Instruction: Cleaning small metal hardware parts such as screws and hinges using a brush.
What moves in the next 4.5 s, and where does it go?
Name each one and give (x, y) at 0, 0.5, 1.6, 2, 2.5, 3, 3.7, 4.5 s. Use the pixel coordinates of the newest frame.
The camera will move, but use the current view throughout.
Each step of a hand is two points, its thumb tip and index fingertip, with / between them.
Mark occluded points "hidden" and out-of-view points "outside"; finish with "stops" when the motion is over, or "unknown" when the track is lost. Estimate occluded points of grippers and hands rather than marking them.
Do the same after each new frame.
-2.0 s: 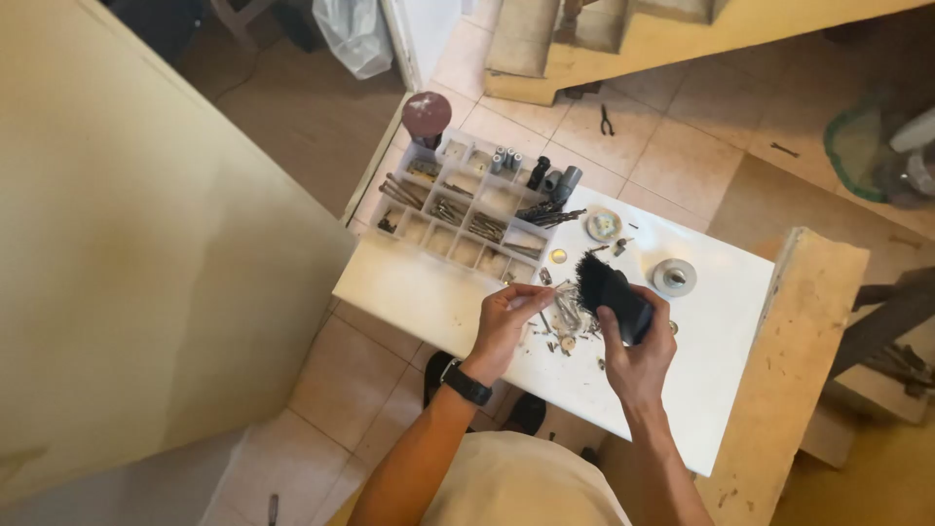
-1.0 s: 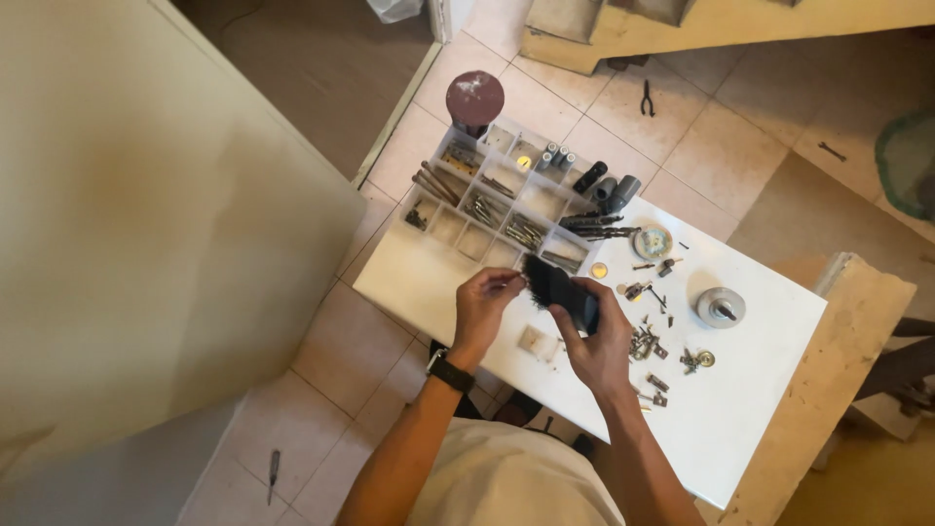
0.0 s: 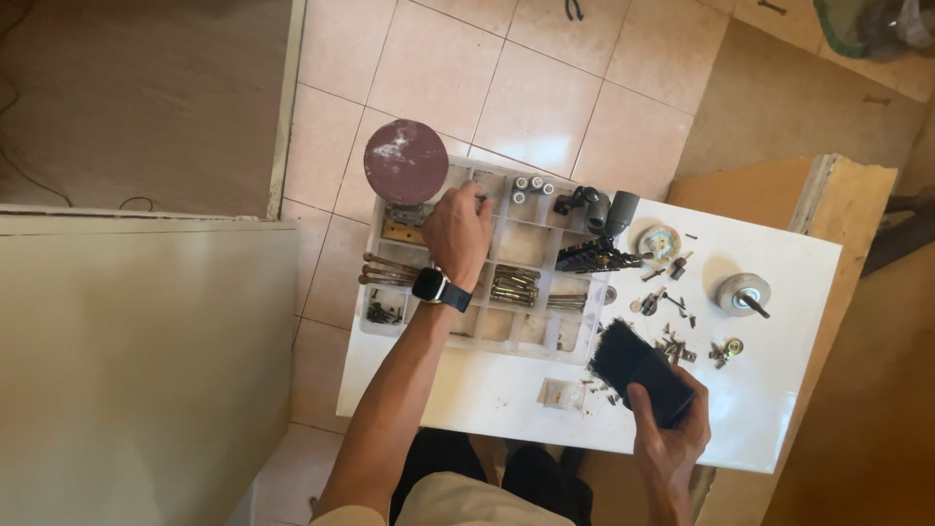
black hand brush: (640, 373) (648, 380) (801, 452) (756, 408) (767, 402) (854, 465) (834, 525) outside
shiny round metal disc: (609, 295) (609, 295) (609, 295) (634, 316) (670, 346) (713, 381) hidden hidden
left hand: (491, 200)/(478, 195) (488, 205)/(480, 202) (643, 405)/(654, 392) (631, 323)/(631, 311) (625, 308)/(629, 297) (720, 397)/(722, 378) (712, 436)/(713, 420) (717, 435)/(720, 417)
right hand: (635, 386)/(669, 369) (641, 394)/(677, 378) (793, 464)/(825, 447) (749, 421)/(768, 396) (764, 413)/(780, 393) (854, 476)/(883, 459) outside/(874, 519) outside

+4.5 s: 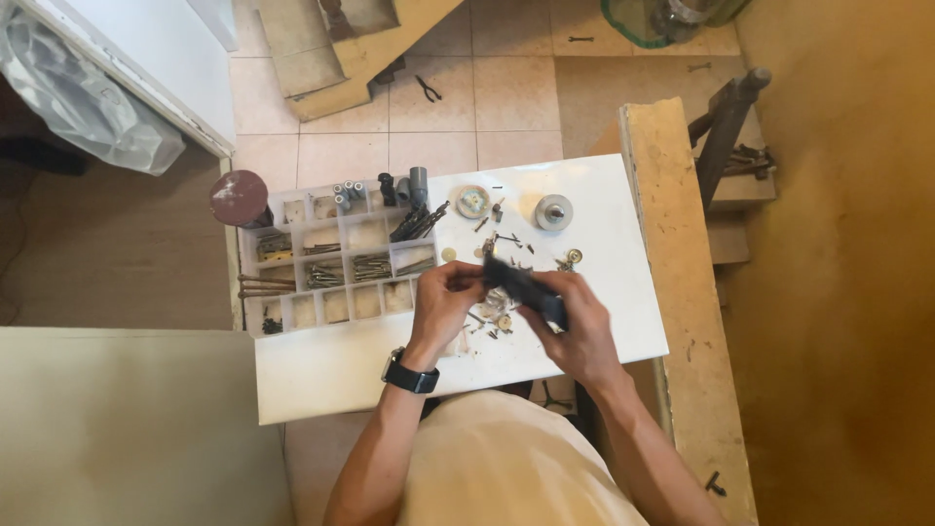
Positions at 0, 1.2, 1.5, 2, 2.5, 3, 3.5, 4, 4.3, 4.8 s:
black hand brush: (524, 291) (543, 310) (542, 302) (554, 283) (571, 280) (565, 290) (537, 296) (537, 284) (543, 276) (512, 264)
shiny round metal disc: hidden (473, 284) (481, 288) (495, 297) (482, 284) (486, 285) (489, 284) (492, 281) (490, 253) (479, 236)
left hand: (486, 286)/(486, 274) (469, 288)/(464, 281) (500, 304)/(497, 287) (492, 298)/(487, 286) (482, 289)/(482, 284) (483, 289)/(471, 263) (491, 293)/(487, 277) (489, 290)/(485, 273) (487, 263)/(487, 254) (480, 243)/(481, 221)
right hand: (520, 309)/(538, 276) (538, 323)/(547, 292) (538, 313)/(557, 281) (543, 297)/(568, 268) (562, 290)/(584, 270) (559, 300)/(580, 282) (528, 312)/(552, 280) (530, 299)/(552, 269) (532, 299)/(569, 265) (507, 290)/(528, 252)

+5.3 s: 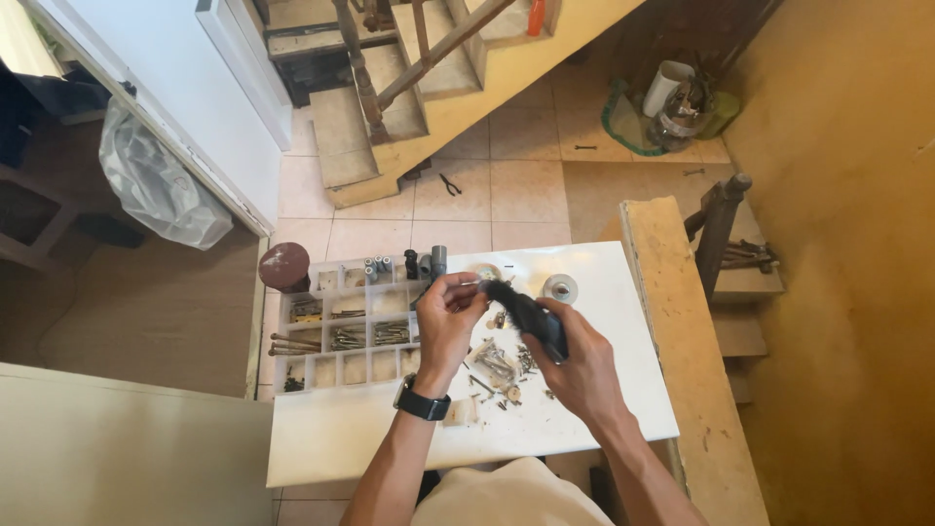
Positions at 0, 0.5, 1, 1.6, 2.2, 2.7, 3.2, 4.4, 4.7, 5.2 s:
black hand brush: (527, 317) (550, 299) (536, 292) (584, 288) (580, 294) (559, 314) (549, 314) (563, 308) (536, 318) (476, 319)
shiny round metal disc: (481, 283) (489, 283) (492, 275) (500, 285) (507, 305) (497, 318) (499, 313) (505, 331) (492, 332) (435, 333)
left hand: (483, 293)/(478, 276) (483, 281)/(489, 268) (496, 286)/(488, 263) (495, 289)/(493, 271) (499, 305)/(501, 292) (494, 310)/(503, 304) (505, 321)/(499, 304) (502, 330)/(500, 317) (493, 337)/(492, 324) (427, 336)/(425, 329)
right hand: (526, 338)/(541, 301) (541, 317)/(563, 276) (530, 307)/(549, 271) (579, 298)/(606, 270) (585, 306)/(601, 292) (569, 327)/(583, 307) (554, 331)/(573, 306) (566, 323)/(583, 302) (543, 334)/(560, 313) (483, 330)/(494, 307)

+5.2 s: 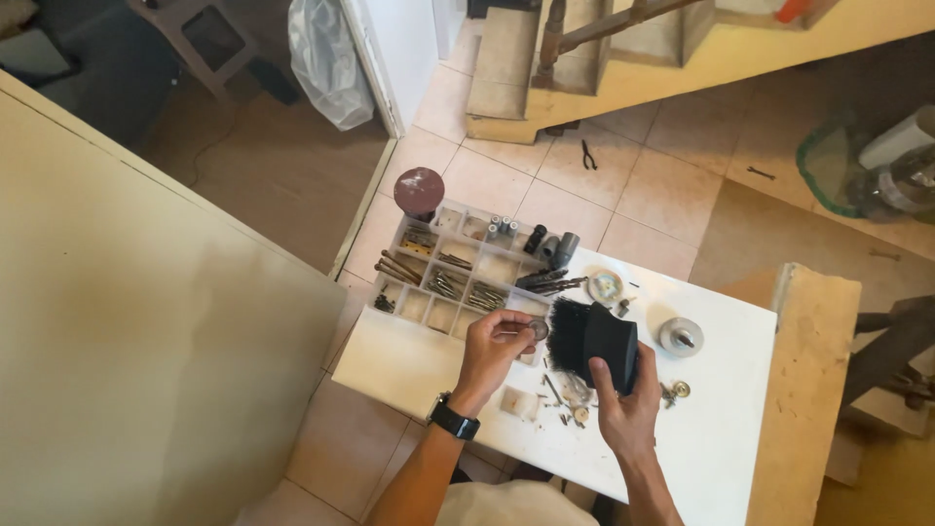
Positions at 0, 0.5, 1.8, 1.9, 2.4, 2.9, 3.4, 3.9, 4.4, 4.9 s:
black hand brush: (593, 343) (572, 343) (588, 396) (588, 397) (597, 380) (671, 405) (711, 426) (704, 426) (707, 440) (715, 449)
shiny round metal disc: (538, 329) (470, 243) (478, 226) stops
left hand: (532, 331)/(531, 323) (461, 235)/(461, 231) (473, 214)/(471, 210) (473, 213)/(471, 210) (486, 236)/(486, 229) (564, 342)/(566, 338) (570, 329)/(572, 321) (579, 318)/(575, 315) stops
right hand: (597, 360)/(619, 340) (575, 352)/(594, 344) (588, 406)/(615, 401) (589, 406)/(617, 399) (597, 392)/(620, 388) (672, 420)/(695, 416) (716, 439)/(734, 436) (711, 437)/(724, 436) (712, 453)/(729, 449) (720, 462)/(737, 458)

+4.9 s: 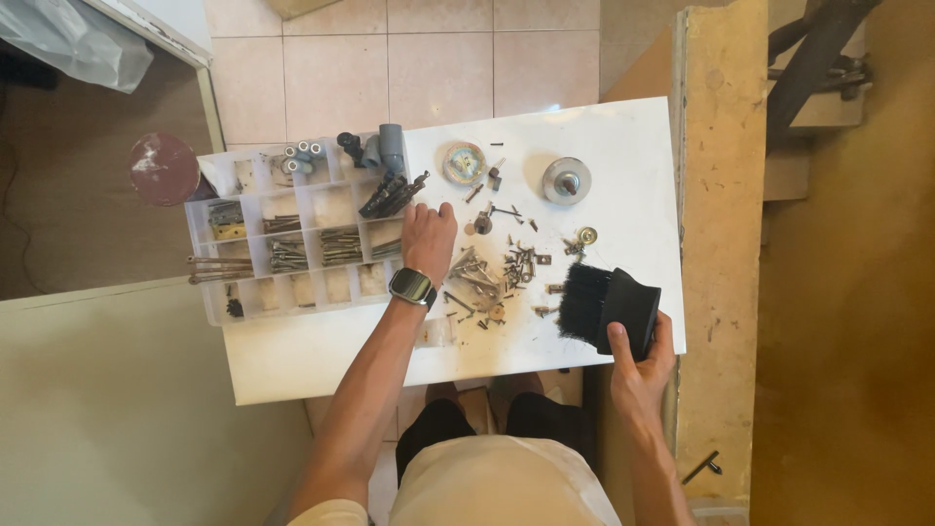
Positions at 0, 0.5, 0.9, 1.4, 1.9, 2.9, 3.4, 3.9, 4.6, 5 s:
black hand brush: (609, 310) (582, 319) (556, 315) (535, 349) (503, 352) (506, 353) (506, 355) (509, 360) (494, 354) (555, 366)
dull round metal disc: hidden (500, 283) (495, 295) (476, 285) (473, 286) (463, 290) (466, 302) (460, 290) (454, 286) (465, 303)
left hand: (443, 225)/(443, 220) (488, 288)/(495, 278) (485, 304)/(487, 289) (469, 292)/(473, 280) (479, 298)/(484, 285) (462, 302)/(464, 283) (465, 303)/(462, 278) (455, 301)/(454, 286) (456, 296)/(448, 289) (458, 315)/(459, 305)
right hand: (615, 324)/(634, 309) (573, 332)/(601, 302) (540, 328)/(577, 296) (525, 367)/(556, 339) (504, 372)/(516, 338) (510, 380)/(523, 345) (507, 379)/(523, 346) (509, 384)/(524, 346) (496, 382)/(509, 345) (541, 384)/(568, 347)

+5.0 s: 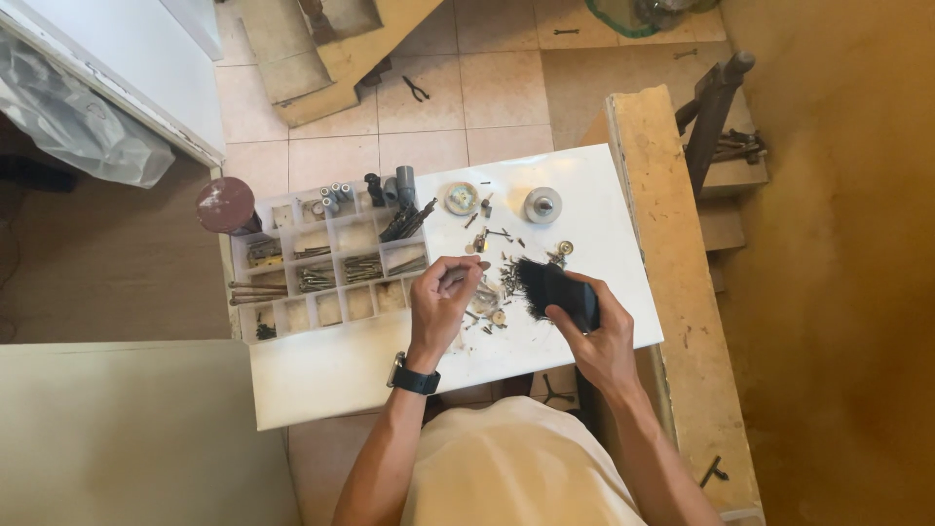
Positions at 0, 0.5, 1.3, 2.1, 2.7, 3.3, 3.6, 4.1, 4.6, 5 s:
black hand brush: (558, 294) (530, 296) (517, 291) (530, 284) (534, 259) (535, 270) (556, 256) (533, 278) (555, 274) (548, 285)
left hand: (478, 273)/(478, 266) (488, 272)/(490, 263) (473, 270)/(471, 263) (464, 268)/(464, 257) (485, 279)/(484, 267) (482, 275)/(483, 269) (478, 274)/(475, 270) (466, 269)/(464, 266) (467, 269)/(463, 250) (488, 278)/(491, 274)
right hand: (549, 310)/(566, 277) (522, 314)/(538, 276) (512, 309)/(527, 272) (522, 302)/(538, 264) (526, 275)/(545, 246) (531, 288)/(549, 253) (545, 276)/(567, 243) (526, 298)/(544, 261) (547, 292)/(567, 262) (544, 300)/(559, 269)

